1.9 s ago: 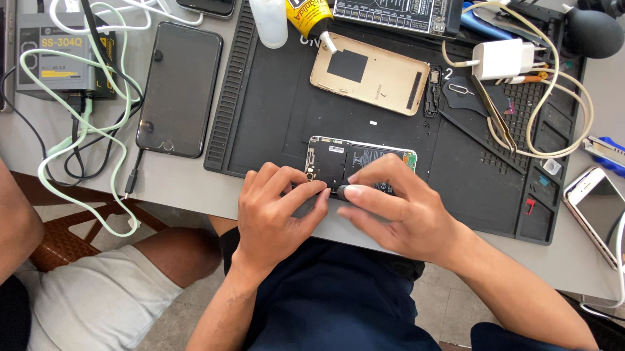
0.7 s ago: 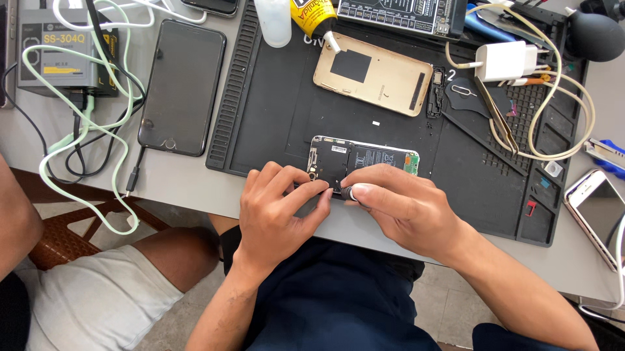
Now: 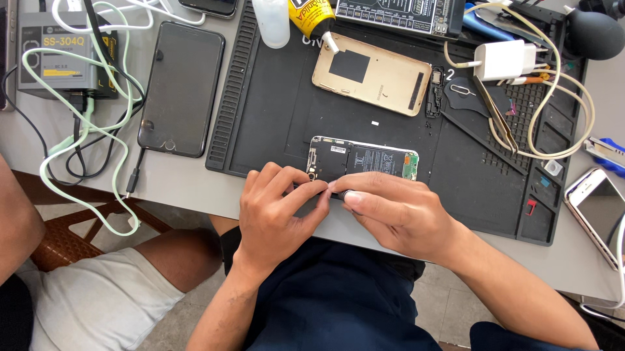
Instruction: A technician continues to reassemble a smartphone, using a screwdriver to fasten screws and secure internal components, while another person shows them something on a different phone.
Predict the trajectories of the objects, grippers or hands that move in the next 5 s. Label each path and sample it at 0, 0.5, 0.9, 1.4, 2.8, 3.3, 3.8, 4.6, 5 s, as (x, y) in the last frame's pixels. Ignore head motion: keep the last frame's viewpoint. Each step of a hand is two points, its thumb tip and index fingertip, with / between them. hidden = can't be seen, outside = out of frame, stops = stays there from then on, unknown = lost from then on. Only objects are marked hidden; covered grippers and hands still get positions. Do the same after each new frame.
black and silver precision screwdriver: (343, 196) (347, 197) (349, 196) (350, 195) (466, 114) (426, 142) (411, 155) (460, 139) (565, 98)
left hand: (325, 185)/(325, 189) (325, 185)/(325, 189) (325, 186)/(324, 189) (325, 187)/(326, 189) (324, 188)/(323, 175) (321, 188)/(294, 201) (325, 194)/(310, 191) (320, 186)/(311, 193) (325, 194)/(324, 177)
right hand: (348, 202)/(344, 198) (353, 197)/(347, 198) (345, 204)/(351, 193) (350, 200)/(350, 192) (430, 127)/(515, 84) (399, 156)/(465, 118) (389, 169)/(444, 135) (430, 150)/(521, 116) (521, 93)/outside

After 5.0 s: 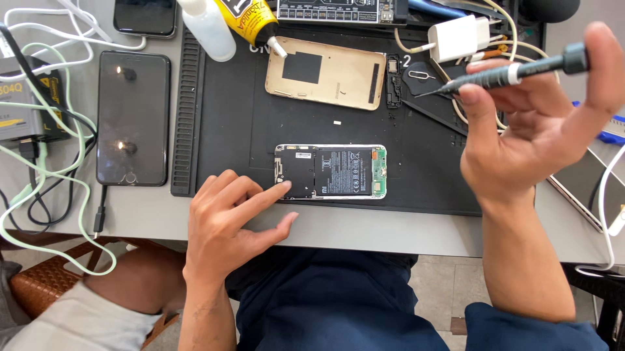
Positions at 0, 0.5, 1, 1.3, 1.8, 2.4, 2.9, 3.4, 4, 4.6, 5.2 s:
black and silver precision screwdriver: (510, 75) (439, 86) (435, 87) (436, 86) (435, 89) (308, 162) (298, 168) (302, 171) (303, 175) (300, 182) (296, 184)
left hand: (293, 204)/(287, 187) (287, 204)/(274, 216) (291, 200)/(286, 194) (287, 197)/(257, 219) (286, 196)/(259, 217) (289, 208)/(261, 213) (284, 203)/(262, 208) (283, 199)/(270, 199) (278, 194)/(272, 200) (279, 195)/(270, 203) (282, 201)/(267, 201)
right hand: (470, 74)/(597, 42) (417, 101)/(468, 47) (413, 104)/(460, 48) (412, 105)/(460, 48) (412, 103)/(464, 49) (300, 184)/(320, 127) (291, 188)/(305, 138) (295, 190)/(314, 142) (296, 191)/(319, 147) (292, 198)/(313, 158) (291, 199)/(305, 166)

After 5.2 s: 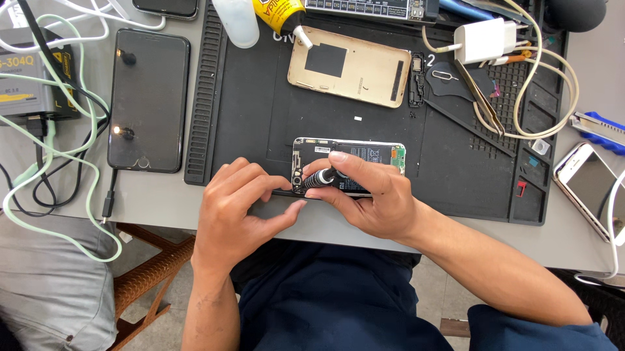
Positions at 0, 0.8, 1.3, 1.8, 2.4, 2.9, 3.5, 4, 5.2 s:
black and silver precision screwdriver: (321, 177) (299, 189) (297, 191) (295, 199) (292, 203) (292, 205) (294, 202) (293, 211) (474, 84)
left hand: (301, 194)/(286, 193) (288, 189)/(287, 186) (294, 190)/(288, 186) (285, 186)/(291, 188) (288, 187)/(286, 188) (275, 186)/(284, 188) (288, 187)/(285, 190) (279, 193)/(287, 189) (307, 190)/(294, 187)
right hand: (312, 193)/(335, 160) (301, 198)/(289, 194) (305, 204)/(286, 201) (298, 209)/(276, 211) (291, 230)/(273, 206) (289, 212)/(268, 217) (293, 213)/(275, 213) (306, 200)/(279, 228) (445, 99)/(517, 48)

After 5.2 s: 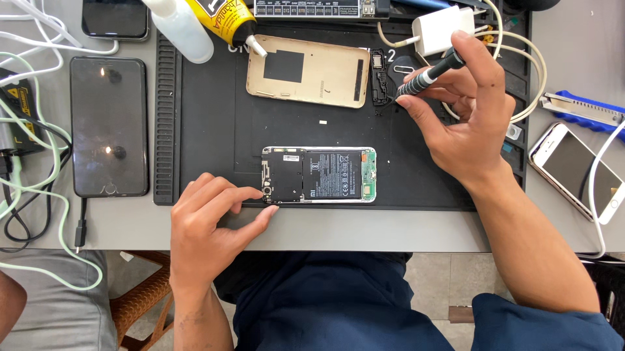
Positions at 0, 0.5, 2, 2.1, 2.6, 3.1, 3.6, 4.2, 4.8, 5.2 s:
black and silver precision screwdriver: (425, 79) (422, 79) (430, 102) (426, 104) (467, 78) (440, 78) (439, 78) (440, 78) (428, 80) (390, 113)
left hand: (273, 201)/(258, 200) (273, 201)/(258, 200) (367, 140)/(360, 122) (366, 135)/(360, 125) (354, 121)/(342, 125) (356, 114)/(338, 114) (351, 110)/(339, 117) (321, 84)/(306, 94) (356, 143)/(345, 123) (332, 191)/(316, 143)
right hand: (402, 96)/(458, 40) (400, 96)/(454, 40) (395, 121)/(477, 65) (393, 123)/(471, 69) (431, 87)/(531, 39) (411, 92)/(488, 35) (411, 92)/(488, 37) (411, 94)/(489, 37) (405, 98)/(468, 35) (372, 132)/(419, 79)

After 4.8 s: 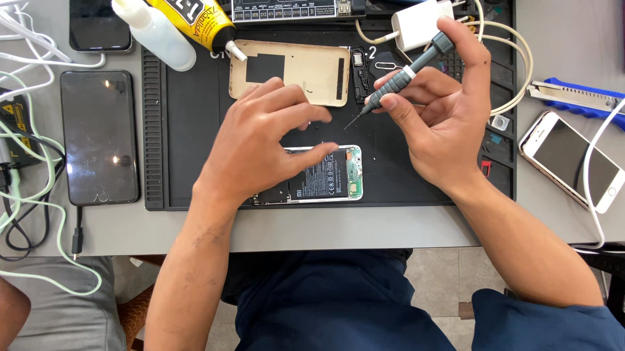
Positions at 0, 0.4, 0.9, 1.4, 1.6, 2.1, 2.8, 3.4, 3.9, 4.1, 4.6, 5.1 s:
black and silver precision screwdriver: (404, 76) (368, 112) (369, 104) (457, 46) (447, 27) (384, 68) (429, 96) (396, 204) (385, 222) (383, 220) (390, 180) (403, 145)
black plastic phone speaker module: (361, 75) (361, 75) (361, 75) (361, 75) (361, 75) (359, 74) (373, 77) (339, 159) (329, 175) (326, 173) (327, 165) (360, 182)
left hand: (338, 143)/(325, 123) (318, 191)/(301, 144) (326, 189)/(313, 137) (329, 169)/(310, 124) (325, 163)/(301, 123) (183, 180)/(193, 180) (203, 174)/(203, 178) (349, 195)/(309, 132) (351, 208)/(318, 142) (344, 202)/(314, 141) (342, 176)/(303, 148) (342, 213)/(323, 177)
right hand: (383, 95)/(440, 29) (353, 131)/(392, 76) (354, 122)/(397, 72) (430, 56)/(504, 9) (442, 38)/outside (353, 96)/(384, 94) (388, 93)/(399, 94) (362, 186)/(362, 169) (364, 204)/(348, 191) (363, 208)/(347, 193) (344, 178)/(351, 176) (368, 157)/(374, 166)

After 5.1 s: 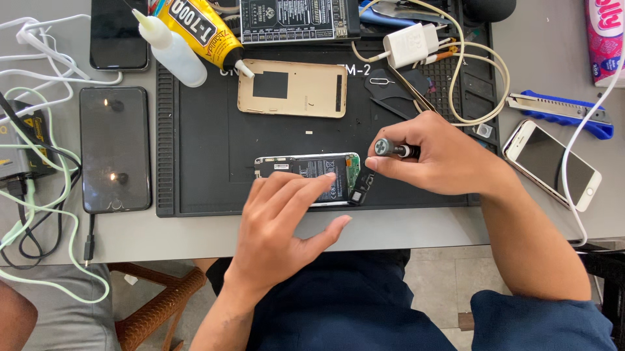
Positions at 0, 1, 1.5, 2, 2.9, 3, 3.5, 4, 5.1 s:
black and silver precision screwdriver: (400, 150) (380, 153) (382, 161) (380, 163) (379, 164) (378, 165) (374, 169) stops
black plastic phone speaker module: (362, 184) (354, 173) (356, 177) (356, 176) (354, 178) stops
left hand: (347, 212)/(330, 179) (309, 208)/(284, 162) stops
right hand: (369, 162)/(374, 170) (354, 188)/(347, 151) (368, 201)/(354, 151) (365, 204)/(355, 149) (359, 207)/(353, 145) (358, 207)/(353, 149) (355, 206)/(350, 156) (355, 206)/(354, 162) (357, 207)/(351, 157)

